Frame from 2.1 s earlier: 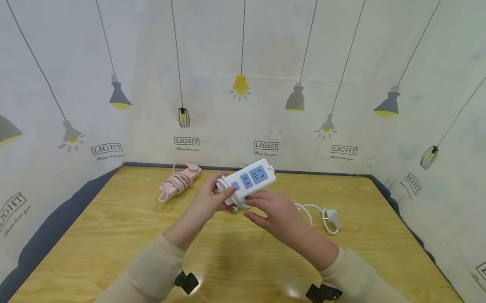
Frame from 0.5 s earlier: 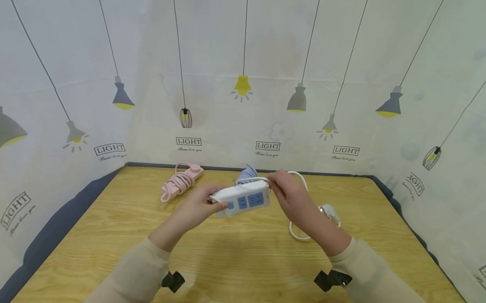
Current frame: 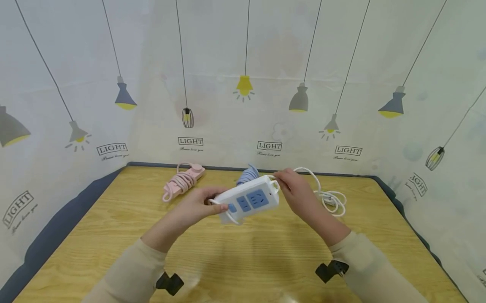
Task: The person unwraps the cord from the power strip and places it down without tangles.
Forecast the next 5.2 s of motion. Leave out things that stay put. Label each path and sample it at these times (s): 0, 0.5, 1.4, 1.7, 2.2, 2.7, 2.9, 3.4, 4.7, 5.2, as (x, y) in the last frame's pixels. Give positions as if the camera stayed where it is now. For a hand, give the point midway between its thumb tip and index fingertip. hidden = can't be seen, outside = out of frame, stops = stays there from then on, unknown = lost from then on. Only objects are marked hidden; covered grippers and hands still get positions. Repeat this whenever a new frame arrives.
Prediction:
white power strip with blue sockets: (246, 200) (239, 174) (245, 166) (240, 165) (223, 156) (215, 153) (226, 158) (263, 174) (307, 173) (300, 180)
left hand: (232, 198) (227, 183) (237, 179) (233, 178) (223, 170) (216, 168) (223, 170) (252, 179) (295, 178) (293, 187)
right hand: (273, 179) (272, 194) (246, 200) (248, 200) (255, 207) (270, 204) (274, 199) (283, 191) (322, 186) (318, 191)

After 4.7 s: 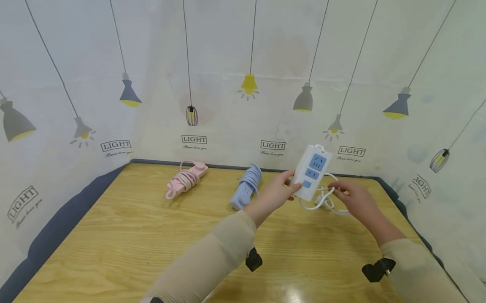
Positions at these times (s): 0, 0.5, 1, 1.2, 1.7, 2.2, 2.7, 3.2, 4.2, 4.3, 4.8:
white power strip with blue sockets: (311, 173) (304, 180) (308, 186) (308, 187) (315, 188) (317, 197) (313, 198) (317, 196) (319, 190) (318, 189) (325, 193)
left hand: (299, 177) (297, 187) (300, 193) (301, 194) (305, 195) (288, 186) (276, 187) (257, 186) (240, 186) stops

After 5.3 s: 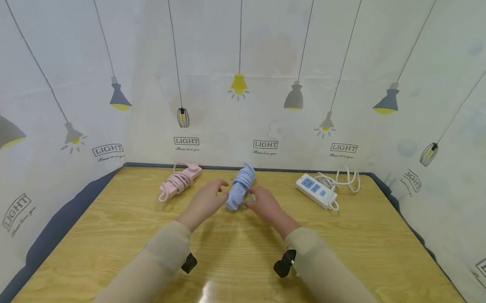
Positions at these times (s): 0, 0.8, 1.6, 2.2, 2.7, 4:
light blue power strip: (241, 188) (241, 186) (241, 201) (239, 209) (237, 211) (239, 206)
left hand: (230, 187) (230, 191) (233, 197) (236, 200) (241, 207) (245, 204)
right hand: (245, 195) (238, 196) (248, 204) (251, 211) (251, 211) (256, 196)

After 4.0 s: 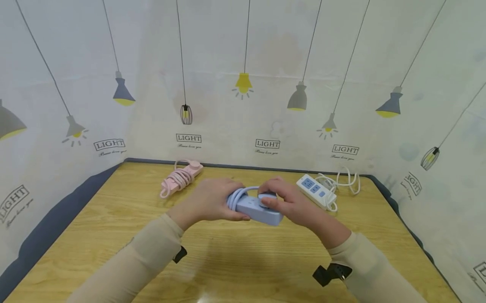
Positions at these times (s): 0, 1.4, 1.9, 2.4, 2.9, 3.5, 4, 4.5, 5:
light blue power strip: (248, 206) (247, 207) (251, 208) (251, 200) (244, 185) (247, 177) (251, 183) (263, 203) (267, 218)
left hand: (248, 203) (248, 203) (248, 207) (247, 199) (240, 189) (242, 182) (246, 188) (256, 205) (259, 216)
right hand: (259, 195) (272, 184) (263, 187) (266, 180) (260, 196) (242, 221) (246, 197) (254, 191) (262, 183)

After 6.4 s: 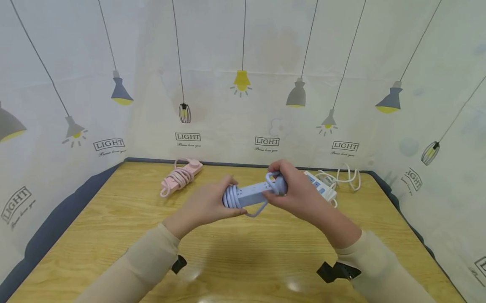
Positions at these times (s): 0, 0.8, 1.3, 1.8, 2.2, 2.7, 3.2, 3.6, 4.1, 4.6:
light blue power strip: (249, 195) (243, 177) (257, 189) (264, 211) (264, 224) (265, 214) (254, 201) (253, 178) (254, 179) (270, 205)
left hand: (242, 196) (236, 181) (248, 193) (252, 208) (250, 222) (254, 215) (253, 202) (246, 184) (242, 184) (255, 204)
right hand: (266, 183) (252, 224) (246, 211) unknown

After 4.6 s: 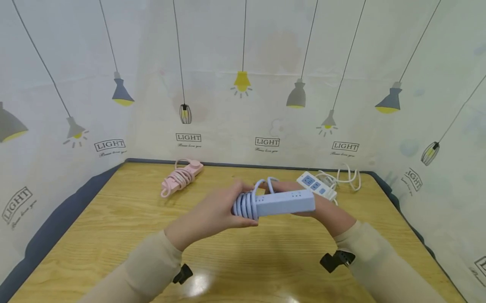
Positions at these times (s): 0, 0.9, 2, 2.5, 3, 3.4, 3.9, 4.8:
light blue power strip: (270, 205) (274, 216) (254, 178) (268, 195) (274, 210) (275, 221) (271, 216) (262, 181)
left hand: (256, 203) (258, 215) (242, 183) (253, 197) (253, 205) (256, 215) (261, 211) (249, 184)
right hand: (264, 196) (265, 182) (252, 220) (261, 205) (268, 191) (274, 188) (268, 177) (246, 219)

